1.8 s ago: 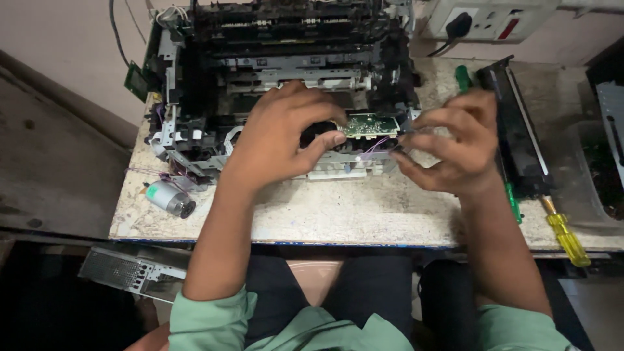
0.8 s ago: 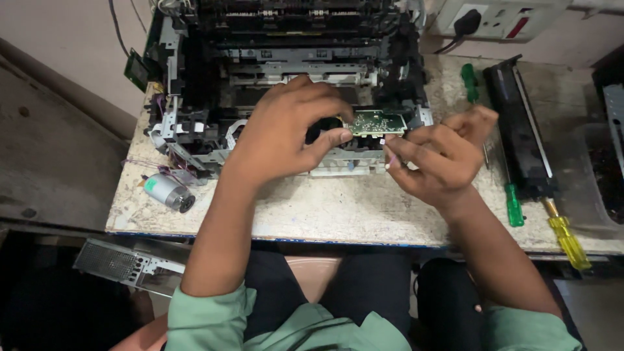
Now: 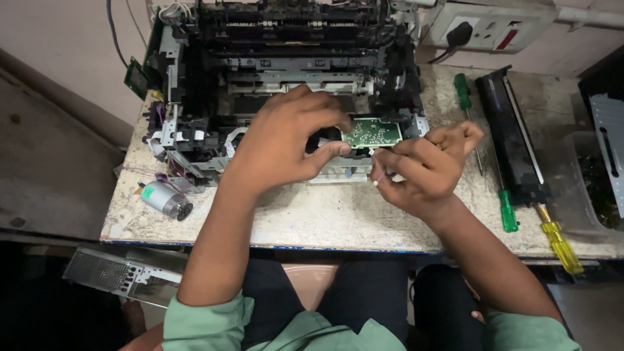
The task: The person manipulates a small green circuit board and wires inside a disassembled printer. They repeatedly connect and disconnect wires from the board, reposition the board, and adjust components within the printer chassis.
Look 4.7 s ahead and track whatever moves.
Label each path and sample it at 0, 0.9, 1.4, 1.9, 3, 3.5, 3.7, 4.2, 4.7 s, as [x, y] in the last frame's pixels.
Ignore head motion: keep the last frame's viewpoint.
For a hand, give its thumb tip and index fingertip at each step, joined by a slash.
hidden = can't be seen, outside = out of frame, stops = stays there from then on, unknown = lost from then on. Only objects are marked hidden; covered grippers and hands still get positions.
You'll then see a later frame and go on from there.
purple wires with white connectors: [375, 166] [378, 159] [377, 152] [375, 151] [381, 148] [373, 149] stops
left hand: [350, 152]/[341, 130] [349, 152]/[342, 129] [352, 152]/[342, 130] [352, 152]/[342, 129] [345, 134]/[339, 123] stops
right hand: [375, 163]/[380, 159] [382, 156]/[377, 156] [376, 165]/[378, 162] [378, 161]/[373, 159] [379, 153]/[399, 160] [379, 155]/[384, 155] [383, 152]/[394, 156] [389, 142]/[391, 139] [396, 144]/[401, 145]

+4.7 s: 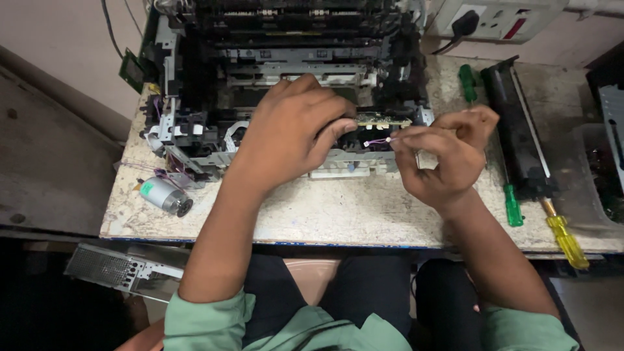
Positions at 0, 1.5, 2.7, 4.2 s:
purple wires with white connectors: [378, 142] [388, 137] [398, 139] [397, 140]
right hand: [400, 137]/[405, 138] [367, 141]/[377, 142] [368, 142]/[360, 143] [362, 137]/[366, 135]

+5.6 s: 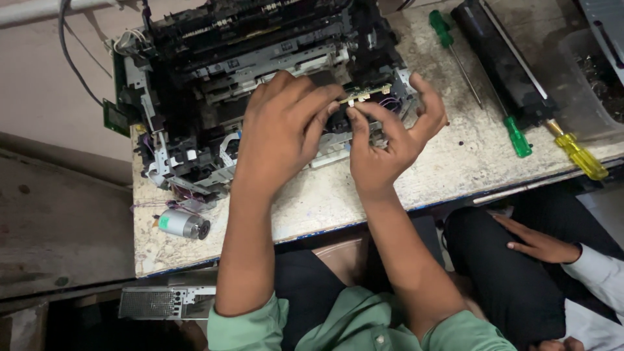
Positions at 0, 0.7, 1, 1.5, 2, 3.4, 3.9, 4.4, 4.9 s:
purple wires with white connectors: [384, 102] [388, 100] [390, 102] [389, 103] [388, 105] [378, 108] [374, 112] stops
left hand: [332, 109]/[336, 88] [333, 106]/[340, 84] [336, 107]/[341, 87] [338, 107]/[343, 88] [338, 107]/[344, 88] [345, 114]/[349, 94] [345, 116]/[349, 95] [342, 118]/[351, 100] [338, 121]/[349, 99]
right hand: [348, 111]/[357, 110] [355, 106]/[359, 104] [358, 108]/[357, 103] [357, 107]/[354, 105] [359, 112]/[354, 109] [378, 116]/[385, 115] [378, 106]/[389, 108] stops

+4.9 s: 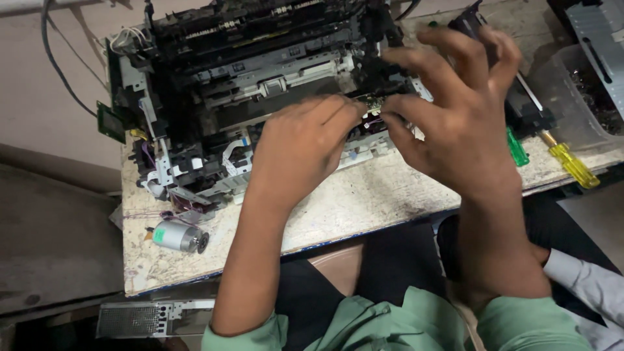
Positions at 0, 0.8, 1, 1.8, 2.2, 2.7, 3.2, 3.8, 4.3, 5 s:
right hand: [388, 116]/[400, 116] [402, 128]/[409, 121] [397, 140]/[403, 124] [383, 119]/[390, 114] [395, 112]/[402, 110] [402, 110]/[394, 109] [400, 105]/[395, 110] [394, 112]/[398, 106] [388, 116]/[391, 98] [390, 117]/[386, 99]

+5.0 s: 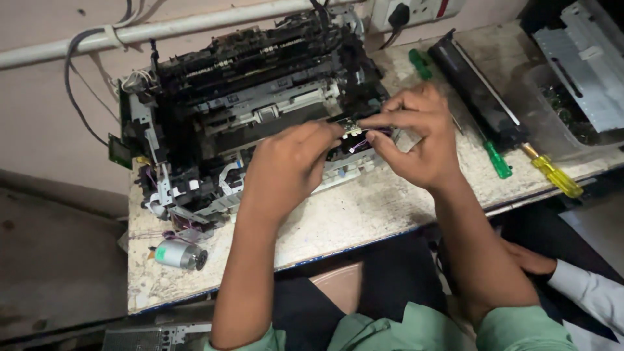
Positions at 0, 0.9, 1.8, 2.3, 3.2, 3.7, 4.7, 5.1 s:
purple wires with white connectors: [362, 144] [376, 138] [376, 133] [374, 131] [375, 133] [376, 133] [366, 142] [366, 142]
right hand: [371, 140]/[366, 123] [370, 139]/[373, 128] [365, 150]/[367, 148] [348, 145]/[353, 144] [349, 146]/[345, 147] [347, 144]/[346, 144] [343, 161]/[370, 138] [372, 172]/[395, 152]

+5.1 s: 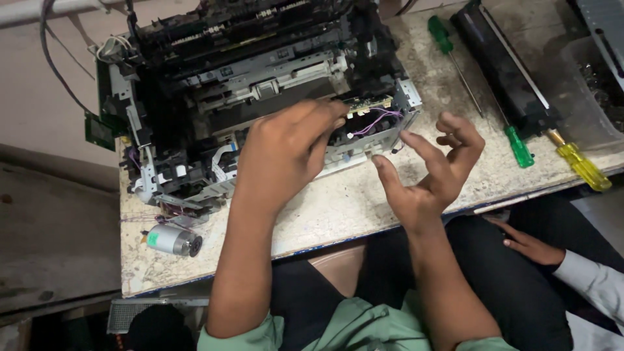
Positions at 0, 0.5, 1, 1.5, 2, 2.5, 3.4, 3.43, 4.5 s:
purple wires with white connectors: [374, 123] [376, 121] [383, 125] [381, 113] [382, 111] [384, 111] [385, 118] stops
right hand: [376, 157]/[403, 136] [354, 140]/[357, 132] [366, 142]/[372, 136] [360, 131]/[365, 129] [364, 130]/[368, 124] [360, 133]/[391, 121] [352, 131]/[390, 148] [352, 131]/[391, 149] [350, 130]/[358, 128]

